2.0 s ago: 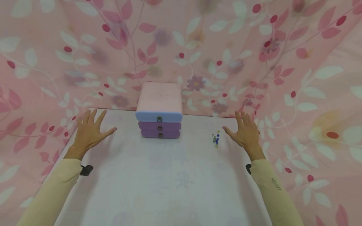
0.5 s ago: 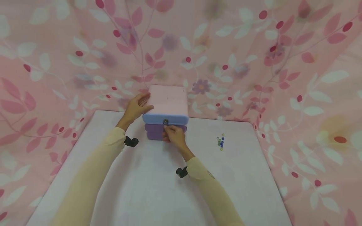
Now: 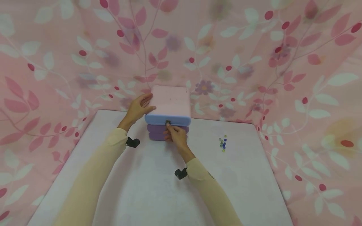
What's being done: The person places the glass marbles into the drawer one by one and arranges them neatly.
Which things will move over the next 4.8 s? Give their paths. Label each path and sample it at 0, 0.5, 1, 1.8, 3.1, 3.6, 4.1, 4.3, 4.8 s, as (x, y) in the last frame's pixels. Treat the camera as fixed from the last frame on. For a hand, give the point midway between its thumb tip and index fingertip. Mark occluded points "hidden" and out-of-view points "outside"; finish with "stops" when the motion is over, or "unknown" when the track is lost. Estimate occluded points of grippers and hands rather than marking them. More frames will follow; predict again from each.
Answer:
blue plastic drawer: (168, 120) (168, 120) (168, 120) (168, 123) (167, 132) stops
right hand: (165, 126) (165, 124) (165, 124) (165, 128) (164, 147) (163, 153) (163, 155) (163, 157) (178, 160)

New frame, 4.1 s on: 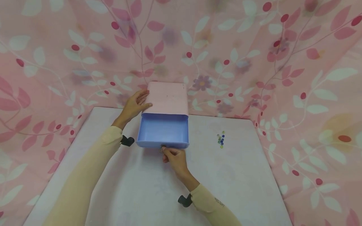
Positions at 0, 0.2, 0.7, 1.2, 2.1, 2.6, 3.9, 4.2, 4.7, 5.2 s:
blue glass marble: (222, 143) (222, 143) (222, 143) hidden hidden (221, 143) (216, 132) (209, 126) (191, 122) (177, 126)
right hand: (160, 152) (160, 154) (176, 157) (207, 140) (221, 141) (221, 143) (216, 130) (208, 124) (191, 121) (176, 126)

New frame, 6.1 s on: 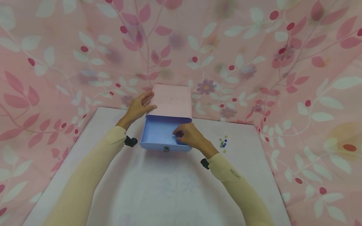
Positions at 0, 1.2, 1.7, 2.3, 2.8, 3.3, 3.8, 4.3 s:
right hand: (174, 137) (174, 138) (183, 127) (208, 127) (221, 133) (224, 142) (224, 145) (224, 146)

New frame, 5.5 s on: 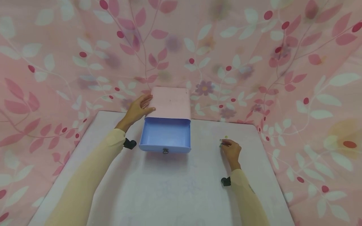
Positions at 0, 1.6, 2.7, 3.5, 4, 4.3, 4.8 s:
dark blue glass marble: (221, 144) (191, 126) (170, 136) (166, 142) (166, 144) hidden hidden
right hand: (222, 143) (191, 125) (169, 136) (166, 142) (166, 143) (166, 140) (167, 137)

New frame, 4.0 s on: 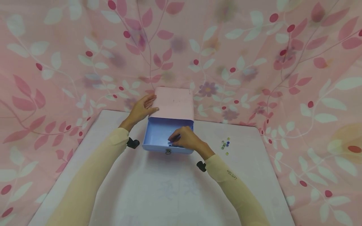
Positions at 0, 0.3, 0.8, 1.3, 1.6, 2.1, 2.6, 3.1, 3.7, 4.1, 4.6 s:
right hand: (169, 143) (169, 140) (170, 137) (179, 132) (185, 129) (193, 128) (205, 130) (217, 133) (229, 142) (228, 147) (227, 150)

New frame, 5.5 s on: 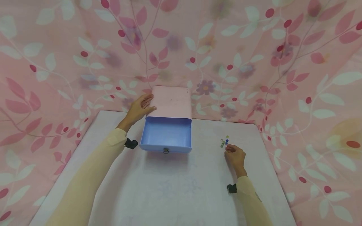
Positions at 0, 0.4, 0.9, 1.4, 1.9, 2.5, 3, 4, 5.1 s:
yellow-green glass marble: (226, 150) (227, 148) (223, 142) (218, 136) (211, 131) (199, 127) (191, 128) (178, 136) (176, 139)
right hand: (226, 150) (227, 148) (223, 142) (218, 135) (213, 130) (202, 125) (192, 127) (177, 136) (176, 142)

